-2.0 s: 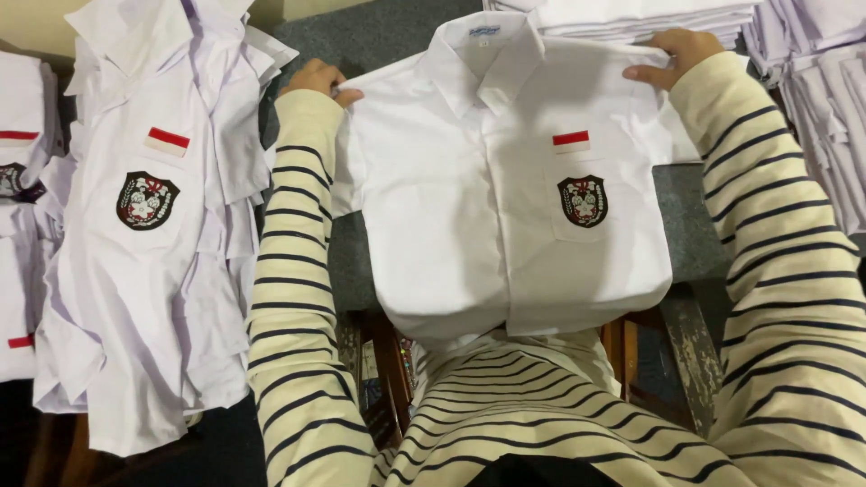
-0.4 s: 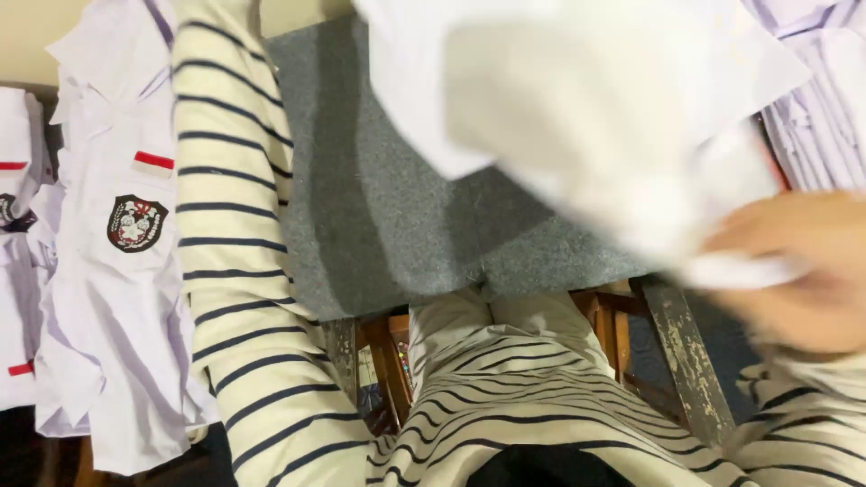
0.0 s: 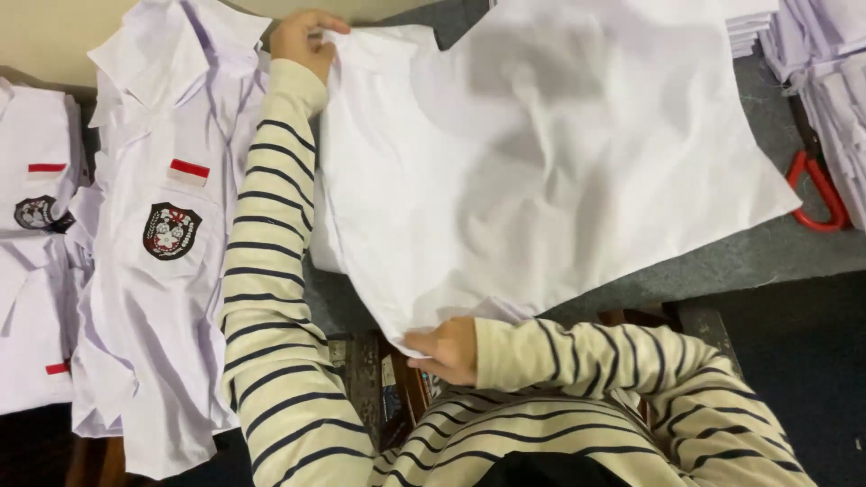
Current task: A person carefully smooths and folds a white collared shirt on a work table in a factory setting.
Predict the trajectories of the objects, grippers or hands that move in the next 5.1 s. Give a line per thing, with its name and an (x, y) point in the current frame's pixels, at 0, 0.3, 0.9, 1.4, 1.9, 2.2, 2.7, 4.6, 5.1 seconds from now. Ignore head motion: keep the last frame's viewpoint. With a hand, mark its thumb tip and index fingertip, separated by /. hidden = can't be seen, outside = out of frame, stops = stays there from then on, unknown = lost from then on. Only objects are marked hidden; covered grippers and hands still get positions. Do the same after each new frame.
white collared shirt: (541, 169) (520, 165) (520, 171) (531, 179) (528, 188) (529, 186) (530, 190) (530, 192) (525, 184)
left hand: (323, 46)/(346, 31) (301, 53)/(304, 25) (338, 284)/(326, 288) (321, 305)/(320, 315) (326, 304)/(323, 306) (329, 302)/(326, 304) (339, 303)/(327, 305) (327, 106)/(317, 108) (337, 108)/(320, 92)
right hand: (412, 363)/(404, 349) (387, 382)/(361, 352) (749, 210)/(773, 201) (763, 239)/(778, 275) (740, 199)/(764, 193) (725, 145)/(742, 120) (717, 135)/(732, 143) outside outside

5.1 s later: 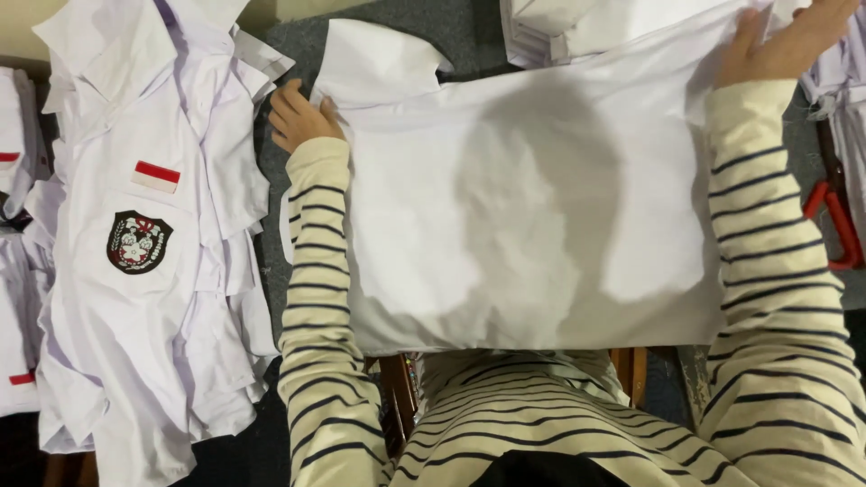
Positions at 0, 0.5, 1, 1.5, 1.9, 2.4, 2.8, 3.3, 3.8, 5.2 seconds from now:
white collared shirt: (528, 210) (524, 216) (504, 199) stops
left hand: (326, 106)/(306, 89) (393, 166)/(375, 131) (397, 200)/(376, 162) (359, 300)/(321, 273) (372, 286)/(335, 265) (373, 285)/(334, 262) (373, 284)/(331, 260) (372, 285)/(330, 263) (371, 333)/(320, 321) (349, 248)/(314, 226)
right hand: (753, 12)/outside (620, 158)/(636, 111) (589, 190)/(624, 140) (636, 221)/(671, 179) (407, 289)/(379, 239) (336, 184)/(311, 154) (327, 134)/(312, 95) (320, 151)/(301, 128) (313, 148)/(299, 118) (315, 176)/(298, 158)

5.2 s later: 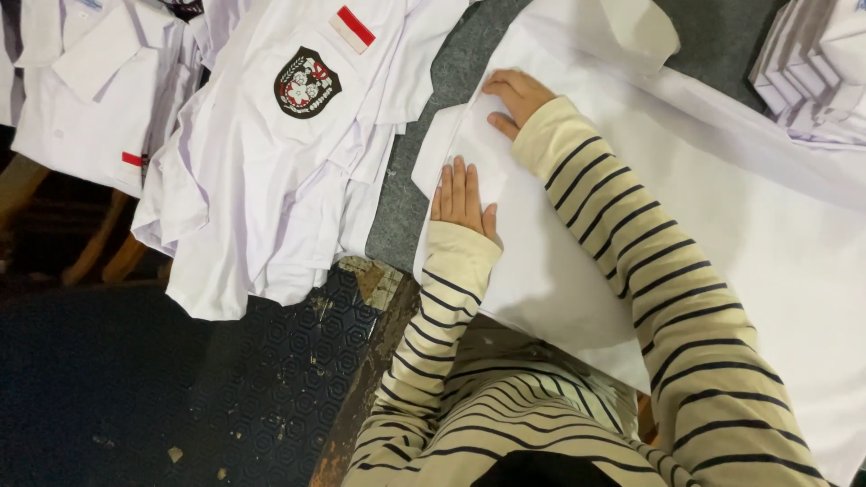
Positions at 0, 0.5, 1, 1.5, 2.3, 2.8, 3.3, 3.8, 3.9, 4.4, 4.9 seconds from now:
left hand: (492, 205)/(470, 167) (492, 219)/(465, 183) (477, 270)/(443, 235) (473, 309)/(431, 276) (503, 215)/(490, 175) (501, 219)/(487, 178) (528, 259)/(518, 219) (530, 263)/(525, 223) (532, 263)/(525, 222) (489, 248)/(479, 212) (571, 318)/(583, 278)
right hand: (491, 117)/(483, 92) (490, 79)/(501, 34) (488, 81)/(501, 35) (487, 82)/(500, 36) (523, 216)/(543, 170) (799, 305)/outside (563, 285)/(599, 246) (656, 316)/(703, 286) (719, 338)/(773, 316) (833, 383)/outside (575, 319)/(590, 284)

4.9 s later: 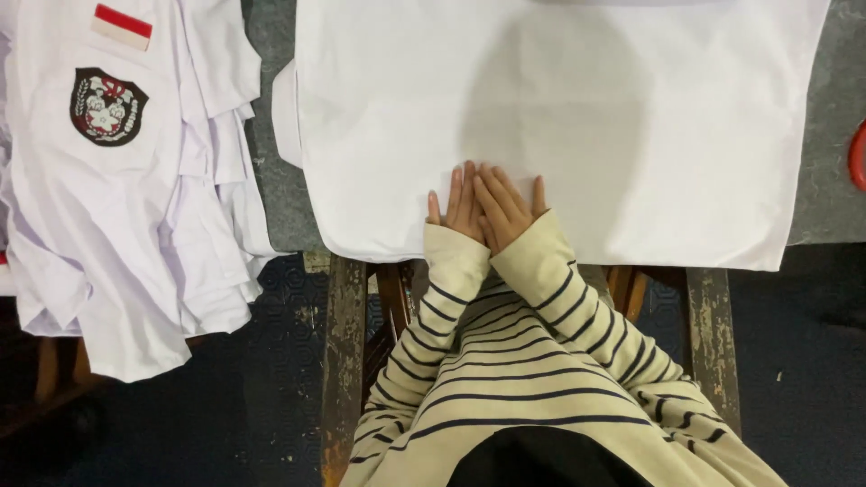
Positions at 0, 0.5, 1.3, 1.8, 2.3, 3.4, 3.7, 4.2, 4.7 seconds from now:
white collared shirt: (548, 115) (548, 115) (548, 115) (546, 127) (558, 124) (548, 122) (553, 100) (555, 90) (552, 84)
left hand: (488, 216)/(480, 172) (378, 209)/(347, 184) (308, 232)/(275, 230) (325, 249)/(286, 242) (331, 255)/(296, 243) (302, 255)/(313, 244) (301, 217)/(307, 206) (312, 161)/(310, 155) (307, 147)/(301, 154)
right hand: (487, 215)/(488, 175) (665, 203)/(691, 167) (830, 255)/(821, 262) (770, 246)/(799, 248) (782, 255)/(801, 239) (825, 266)/(812, 228) (827, 180)/(841, 171) (806, 135)/(818, 140) (804, 125)/(814, 140)

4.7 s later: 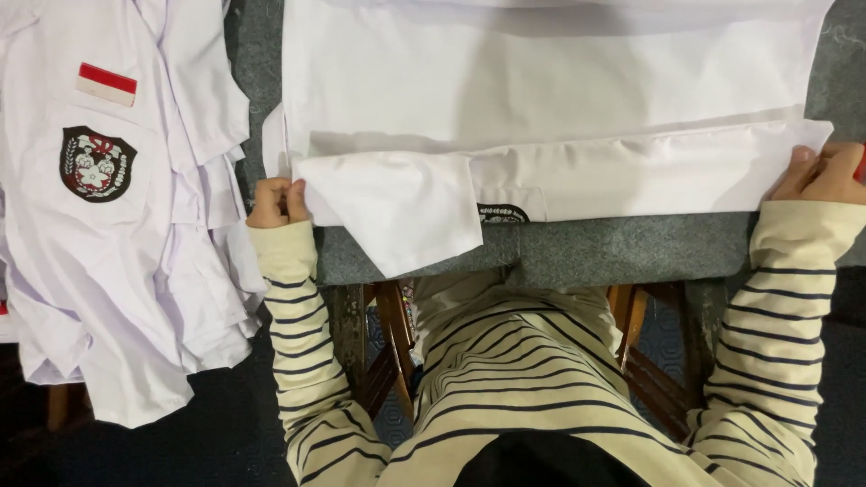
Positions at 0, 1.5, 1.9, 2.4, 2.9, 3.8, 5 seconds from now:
left hand: (295, 184)/(290, 190) (291, 191)/(288, 195) (310, 212)/(298, 202) (308, 214)/(299, 204) (293, 222)/(290, 211) (304, 221)/(300, 218) (327, 218)/(316, 235)
right hand: (807, 143)/(817, 158) (710, 137)/(754, 108) (461, 232)/(451, 216) (485, 66)/(507, 15) unknown

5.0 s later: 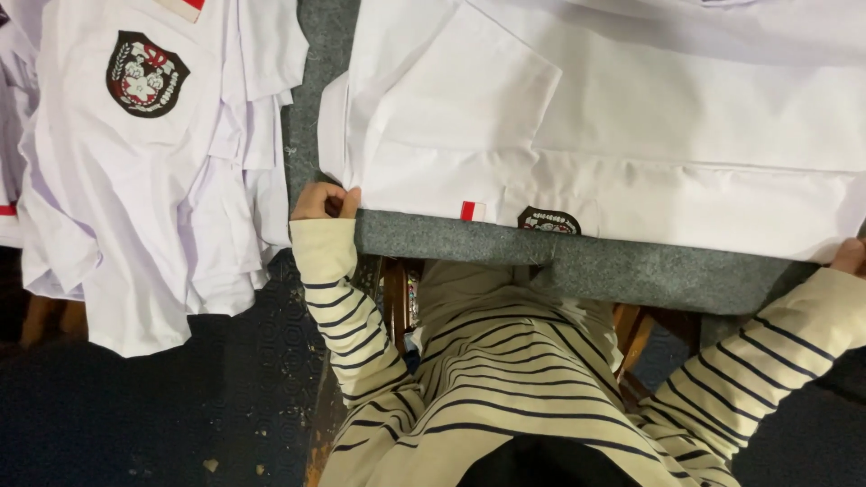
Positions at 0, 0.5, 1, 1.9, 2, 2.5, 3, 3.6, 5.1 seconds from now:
white collared shirt: (595, 115) (591, 116) (596, 119) (580, 119) (579, 120) (579, 119) (579, 121) (577, 123) (591, 108)
left hand: (358, 188)/(343, 202) (364, 200)/(349, 203) (354, 194)/(345, 202) (361, 191)/(343, 201) (361, 194)/(342, 201) (357, 201)/(338, 208) (342, 194)/(333, 199) (343, 189)/(338, 211) (434, 163)/(388, 124)

